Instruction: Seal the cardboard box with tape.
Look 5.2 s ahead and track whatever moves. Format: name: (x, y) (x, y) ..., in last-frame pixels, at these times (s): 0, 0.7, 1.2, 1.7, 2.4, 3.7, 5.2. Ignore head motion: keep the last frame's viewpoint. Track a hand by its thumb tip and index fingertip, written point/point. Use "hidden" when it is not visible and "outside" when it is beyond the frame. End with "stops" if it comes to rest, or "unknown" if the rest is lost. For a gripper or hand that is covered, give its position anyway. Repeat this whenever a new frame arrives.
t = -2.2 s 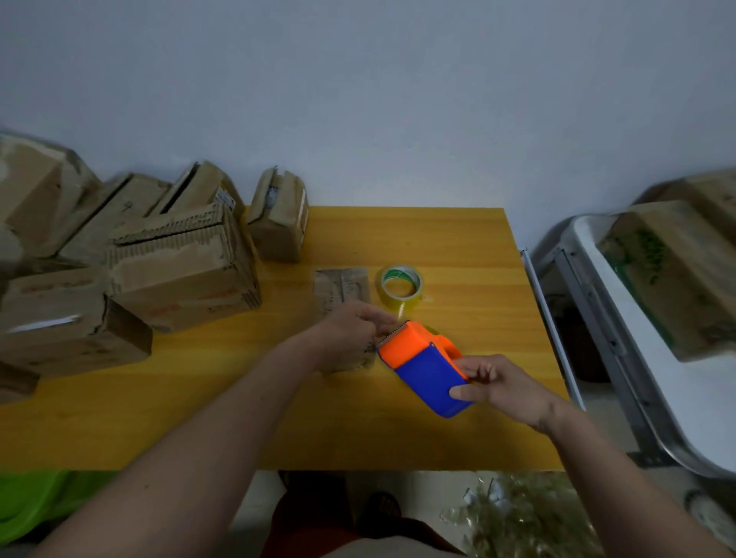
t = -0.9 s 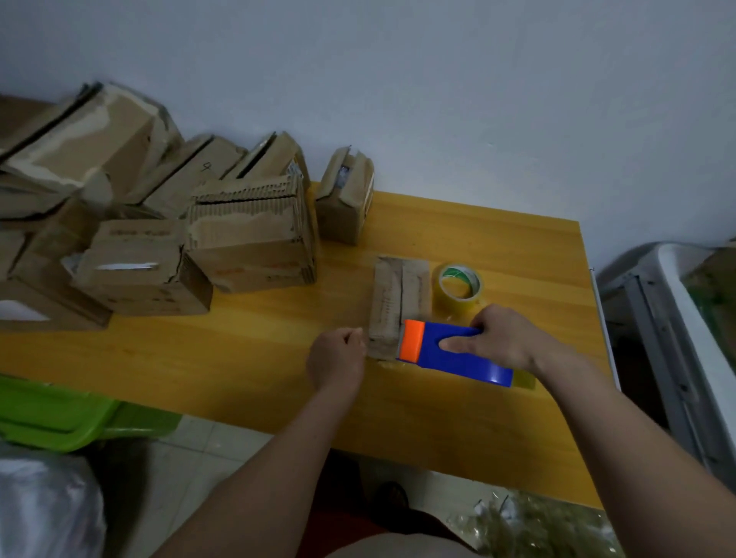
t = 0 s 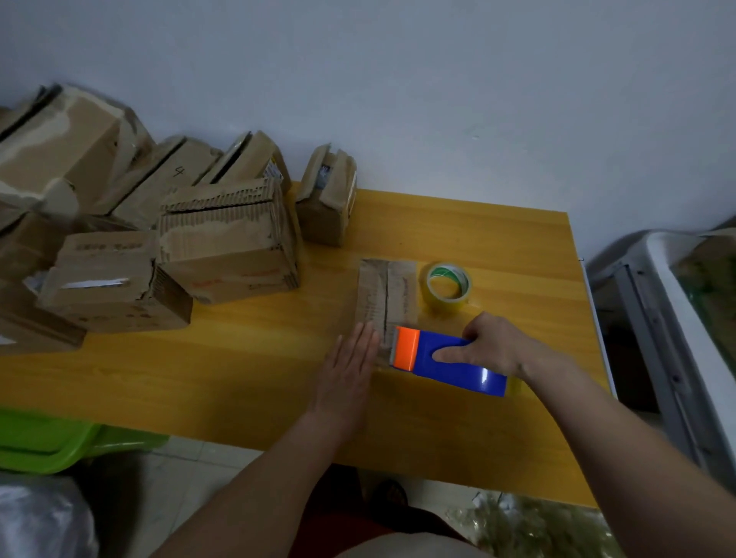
orange and blue tape dispenser: (451, 359) (467, 352) (495, 340) (490, 361) stops
small narrow cardboard box: (385, 308) (385, 308) (380, 302) (376, 318) (385, 333) stops
left hand: (359, 377)/(370, 326) (362, 380)/(370, 337) (388, 375)/(384, 315) (402, 388)/(408, 306) (398, 354)/(376, 290) (407, 359)/(375, 292) (361, 321)/(351, 302)
right hand: (431, 354)/(463, 358) (453, 343)/(481, 343) (484, 333)/(508, 349) (494, 349)/(503, 353) (380, 348)/(410, 321) (417, 280)/(388, 298) (400, 313)/(429, 306)

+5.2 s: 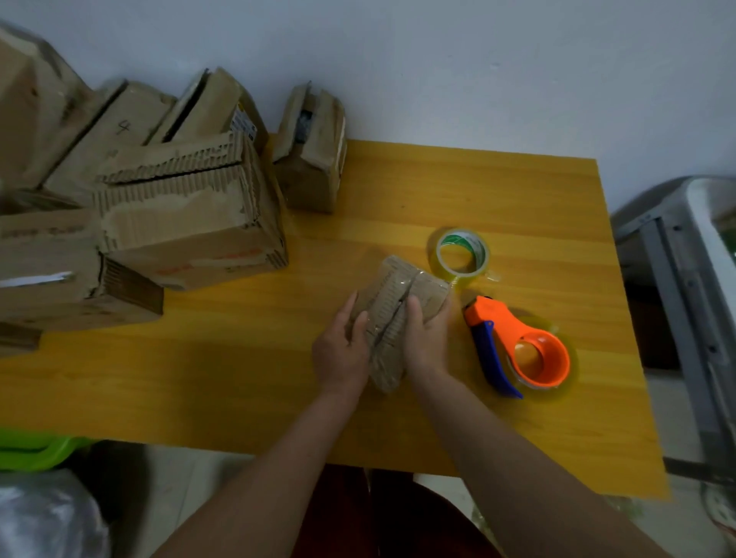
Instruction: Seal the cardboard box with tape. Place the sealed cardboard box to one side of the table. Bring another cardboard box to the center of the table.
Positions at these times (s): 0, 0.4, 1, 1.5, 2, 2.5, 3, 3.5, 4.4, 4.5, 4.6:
small narrow cardboard box: (397, 319) (387, 313) (383, 312) (551, 184) (589, 235) (594, 169) stops
cardboard box with torn corrugated flaps: (191, 212) (191, 212) (191, 212) (191, 212) (191, 212) (191, 212) (191, 212) (191, 212) (304, 286) (322, 296) (328, 304)
left hand: (363, 309)/(350, 286) (377, 334)/(346, 299) (350, 332)/(346, 313) (538, 198)/(535, 176) (574, 263)/(579, 232) (574, 209)/(602, 167) (522, 210)/(522, 184) (287, 248)/(292, 208) (225, 273)/(178, 215) (247, 285)/(209, 224) (264, 298)/(218, 231)
right hand: (409, 297)/(442, 285) (390, 360)/(402, 331) (390, 352)/(387, 346) (582, 214)/(577, 229) (612, 274)/(612, 254) (628, 195)/(617, 161) (599, 183)/(583, 147) (333, 254)/(325, 205) (311, 273)/(371, 229) (334, 289)/(409, 242) (348, 298)/(417, 245)

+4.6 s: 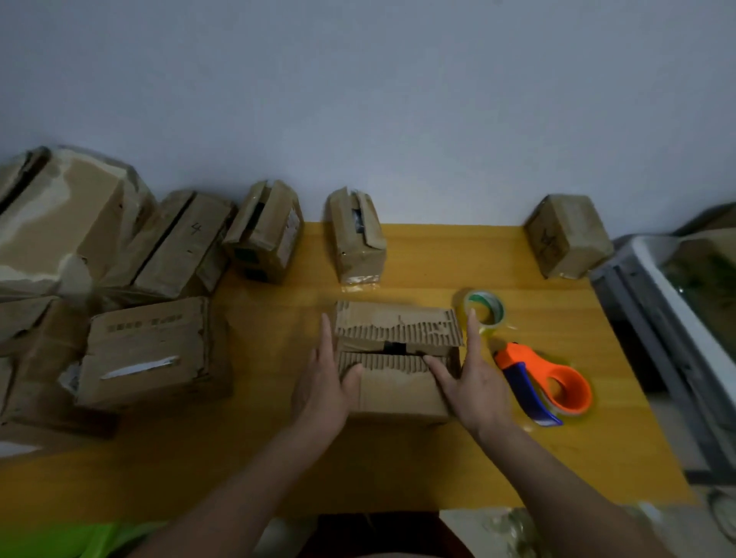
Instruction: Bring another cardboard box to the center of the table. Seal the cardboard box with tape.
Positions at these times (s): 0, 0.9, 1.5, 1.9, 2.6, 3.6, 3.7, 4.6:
orange and blue tape dispenser: (544, 383) (543, 375) (542, 363) (564, 354) (522, 351) (447, 345) (448, 344) (453, 343)
cardboard box with torn corrugated flaps: (396, 361) (443, 377) stops
left hand: (360, 361)/(321, 310) (489, 416)/(474, 349) (503, 417)/(474, 343) (521, 307)/(539, 318) (443, 311)/(451, 320) (359, 355)/(367, 361) (363, 356)/(373, 361) (396, 388)/(386, 345)
right hand: (430, 353)/(476, 307) (530, 384)/(550, 376) (573, 401)/(560, 384) (626, 388)/(593, 363) (551, 342)/(557, 356) (414, 320)/(443, 326) (411, 319)/(441, 327) (421, 312)/(446, 323)

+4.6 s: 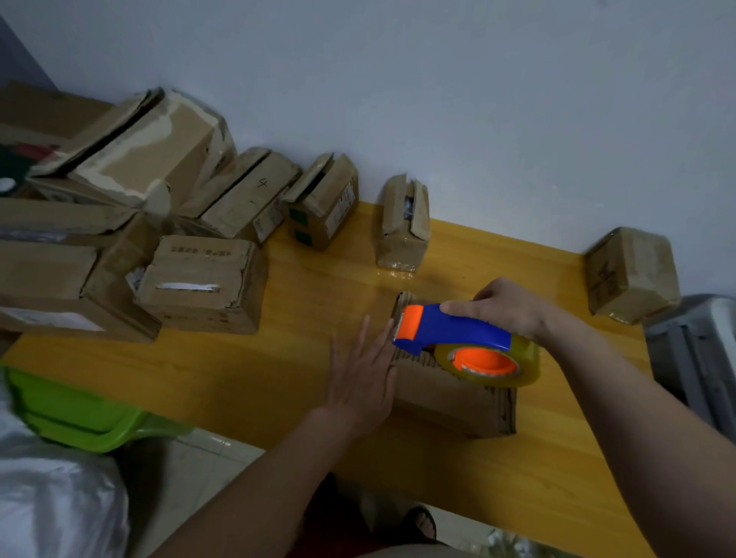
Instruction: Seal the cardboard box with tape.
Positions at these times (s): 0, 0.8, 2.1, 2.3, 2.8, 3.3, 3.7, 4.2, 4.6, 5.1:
orange and blue tape dispenser: (465, 342) (529, 358) (579, 389) (579, 391) (621, 422) (609, 417) (609, 434) (557, 430) stops
left hand: (396, 365)/(400, 327) (448, 367)/(426, 305) (496, 436)/(498, 329) (518, 398)/(493, 326) (513, 382)/(494, 323) (530, 404)/(527, 342) (530, 404)/(527, 341) (467, 363)/(429, 311) (426, 340)/(408, 326) (404, 325)/(404, 341)
right hand: (438, 300)/(462, 319) (503, 326)/(527, 339) (571, 366)/(579, 375) (575, 370)/(576, 381) (620, 409)/(620, 419) (606, 410)/(610, 417) (601, 422)/(635, 445) (570, 413)/(574, 420) (507, 364)/(515, 349) (513, 354)/(531, 359)

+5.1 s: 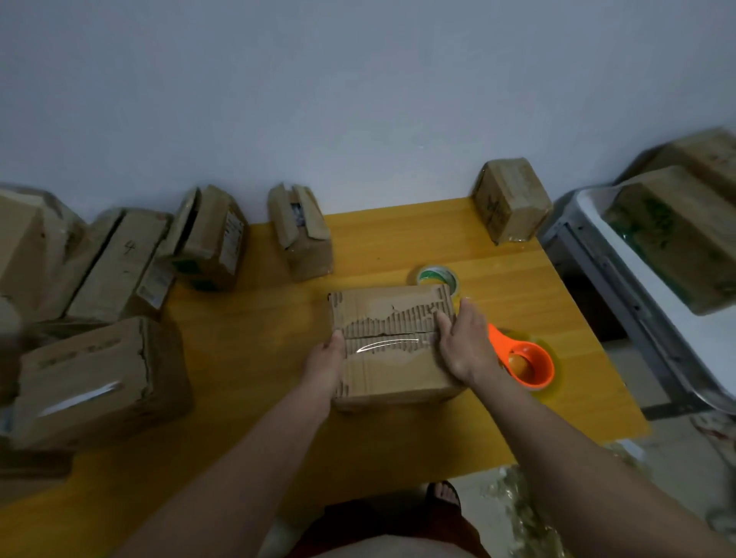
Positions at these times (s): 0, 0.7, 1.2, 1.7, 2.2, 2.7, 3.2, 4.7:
orange and blue tape dispenser: (517, 359) (517, 359) (517, 359) (517, 359) (517, 359) (517, 359) (505, 354) (508, 336)
cardboard box with torn corrugated flaps: (394, 345) (402, 348) (398, 347) (369, 350) (351, 352) (364, 319) (367, 315) (369, 315)
left hand: (336, 331)/(345, 345) (341, 332)/(336, 330) (338, 335)/(334, 336) (306, 313)/(318, 307) (388, 414)/(377, 346) (369, 358)/(394, 323) (416, 351)/(414, 316) (448, 304)/(459, 309)
right hand: (442, 312)/(460, 308) (351, 377)/(358, 335) (354, 374)/(354, 333) (402, 355)/(422, 334) (397, 352)/(415, 359) (409, 329)/(418, 338) (476, 360)/(506, 350) (526, 339)/(514, 342)

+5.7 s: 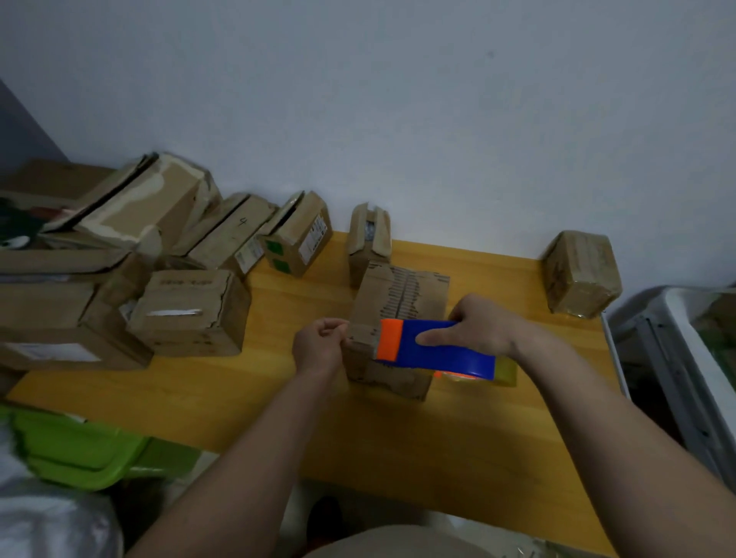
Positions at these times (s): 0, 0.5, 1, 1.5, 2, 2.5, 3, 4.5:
orange and blue tape dispenser: (442, 351) (442, 349) (438, 350) (457, 360) (532, 391) (527, 392) (514, 384) (495, 402)
cardboard box with torn corrugated flaps: (396, 328) (396, 328) (396, 328) (396, 328) (396, 328) (396, 328) (396, 328) (375, 332)
left hand: (341, 326)/(347, 326) (326, 330)/(330, 329) (336, 342)/(319, 331) (361, 377)/(366, 326) (371, 392)/(385, 329) (391, 397)/(417, 339) (394, 397)/(427, 345) (356, 406)/(377, 342)
right hand: (414, 334)/(439, 334) (414, 338)/(449, 338) (415, 344)/(446, 335) (434, 346)/(465, 350) (499, 376)/(533, 378) (503, 382)/(527, 381) (495, 374)/(519, 370) (408, 375)/(406, 368)

